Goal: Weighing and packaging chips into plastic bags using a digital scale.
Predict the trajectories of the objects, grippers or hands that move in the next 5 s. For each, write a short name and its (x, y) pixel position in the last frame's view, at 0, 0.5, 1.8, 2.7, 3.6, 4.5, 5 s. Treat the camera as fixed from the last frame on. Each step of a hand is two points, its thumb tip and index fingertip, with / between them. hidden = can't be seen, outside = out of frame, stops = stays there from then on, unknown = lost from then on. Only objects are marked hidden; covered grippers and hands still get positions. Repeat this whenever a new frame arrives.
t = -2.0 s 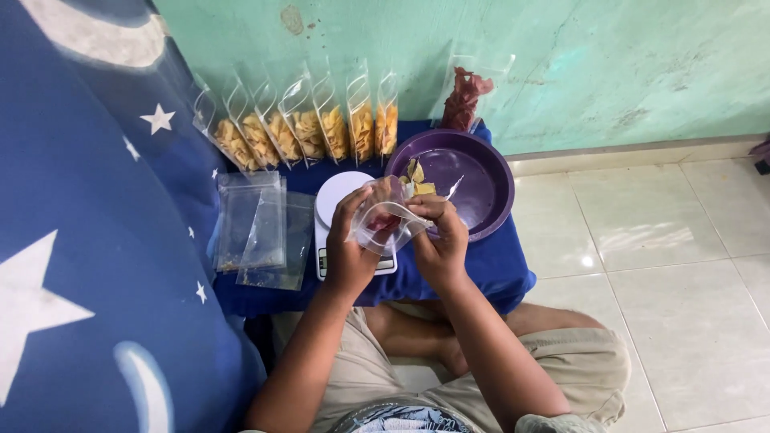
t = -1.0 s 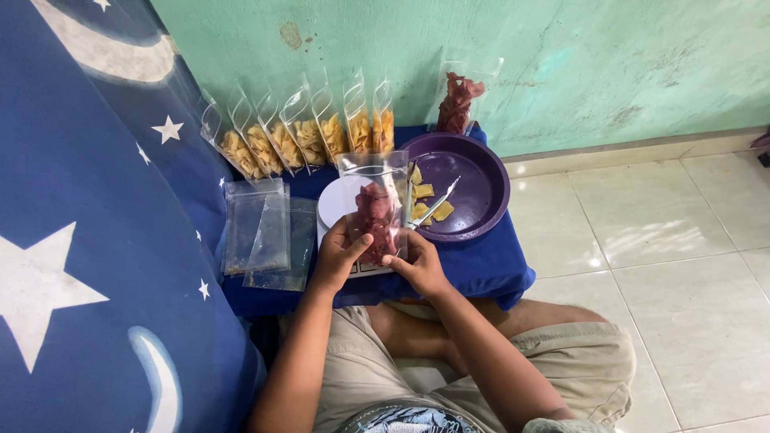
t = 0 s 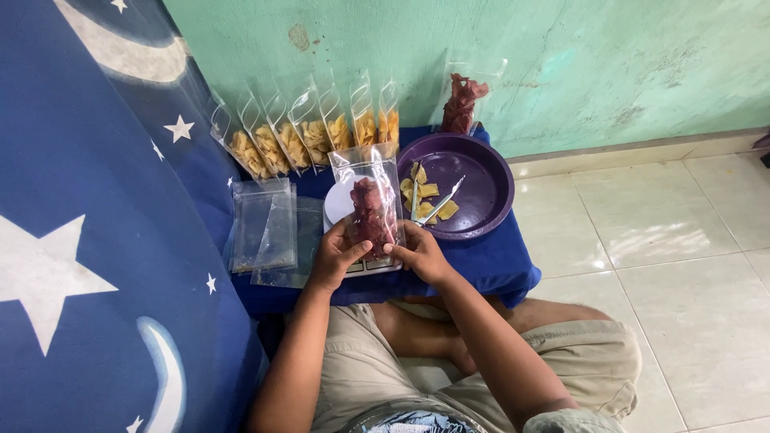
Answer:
clear zip pouch of dark red chips: (369, 208) (376, 209) (375, 215) (370, 215) (367, 216) (371, 215) (375, 223)
left hand: (372, 247)/(367, 215) (377, 253)/(368, 217) (378, 255)/(369, 233) (379, 255)/(365, 214) (383, 262)/(371, 217) (376, 252)/(368, 216) (380, 258)/(370, 215)
right hand: (385, 249)/(387, 236) (382, 254)/(387, 240) (380, 263)/(383, 246) (382, 259)/(382, 241) (387, 258)/(382, 228) (383, 265)/(385, 218) (381, 258)/(381, 216)

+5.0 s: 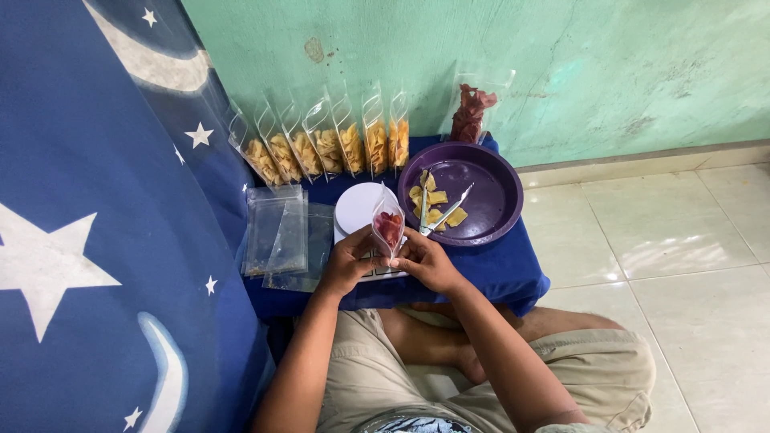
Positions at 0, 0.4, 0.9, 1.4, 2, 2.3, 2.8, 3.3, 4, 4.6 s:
clear zip pouch of dark red chips: (387, 229) (389, 233) (390, 233) (390, 235) (391, 237) (389, 236) (395, 242) (388, 247) (390, 248) (394, 250)
right hand: (392, 263)/(392, 222) (393, 264)/(393, 226) (394, 261)/(391, 232) (393, 264)/(393, 226) (388, 260)/(393, 255) (392, 263)/(391, 229) (390, 264)/(392, 247) (389, 265)/(392, 221) (391, 263)/(390, 223) (392, 265)/(390, 242)

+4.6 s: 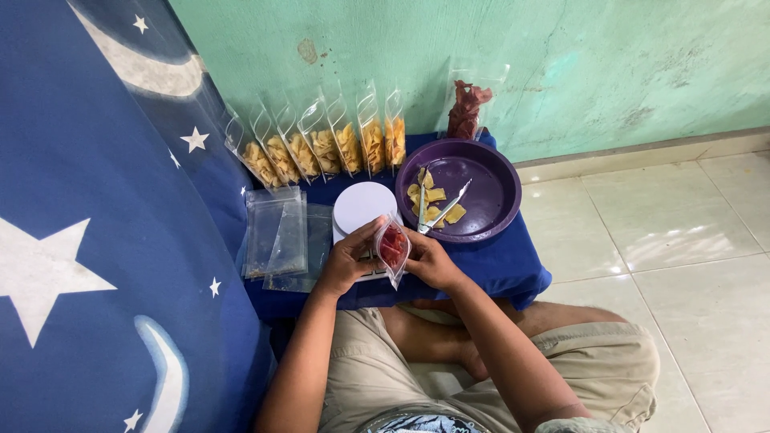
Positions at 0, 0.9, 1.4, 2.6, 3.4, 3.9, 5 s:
clear zip pouch of dark red chips: (392, 248) (387, 247) (385, 244) (381, 231) (386, 228) stops
right hand: (390, 263)/(388, 239) (387, 269)/(389, 218) (389, 264)/(387, 222) (389, 266)/(388, 224) (388, 264)/(392, 219) (391, 267)/(395, 220) (391, 266)/(398, 223)

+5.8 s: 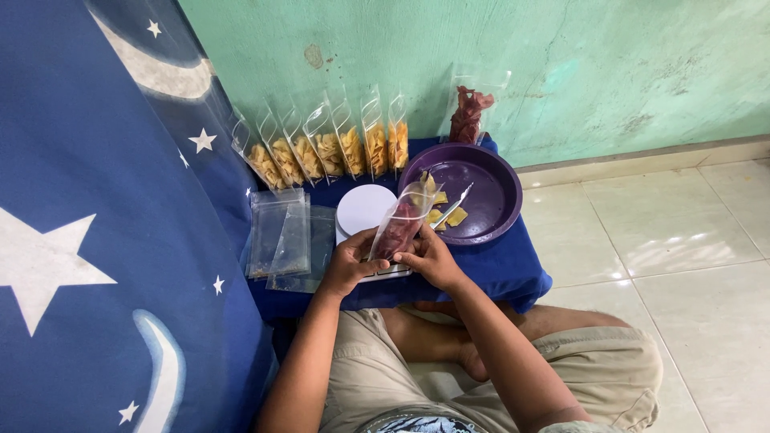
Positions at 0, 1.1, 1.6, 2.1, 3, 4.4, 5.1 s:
clear zip pouch of dark red chips: (402, 225) (388, 239) (388, 242) (387, 241) (386, 238) (385, 249) (385, 250)
left hand: (390, 266)/(386, 230) (392, 265)/(387, 237) (389, 267)/(385, 232) (389, 267)/(384, 234) (371, 254)/(382, 230) (382, 261)/(381, 231) (383, 259)/(382, 231)
right hand: (395, 256)/(403, 230) (391, 262)/(399, 243) (391, 264)/(399, 249) (389, 266)/(398, 250) (392, 263)/(396, 246) (397, 248)/(394, 245) (398, 248)/(392, 234)

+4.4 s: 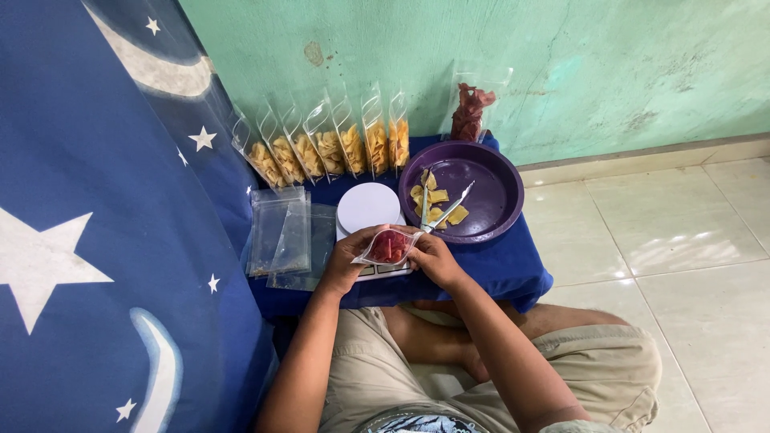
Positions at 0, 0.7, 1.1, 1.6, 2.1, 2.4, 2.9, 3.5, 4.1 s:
left hand: (384, 258)/(383, 229) (385, 257)/(384, 228) (385, 258)/(384, 229) (377, 255)/(384, 230) (368, 256)/(386, 233) (368, 254)/(386, 232) (370, 253)/(387, 234) (378, 260)/(389, 233) (381, 260)/(386, 230)
right hand: (399, 245)/(396, 242) (401, 246)/(394, 232) (400, 244)/(393, 235) (406, 242)/(398, 241) (409, 238)/(401, 243) (409, 237)/(401, 243) (411, 235)/(401, 242) (408, 239)/(401, 240) (407, 241)/(401, 243)

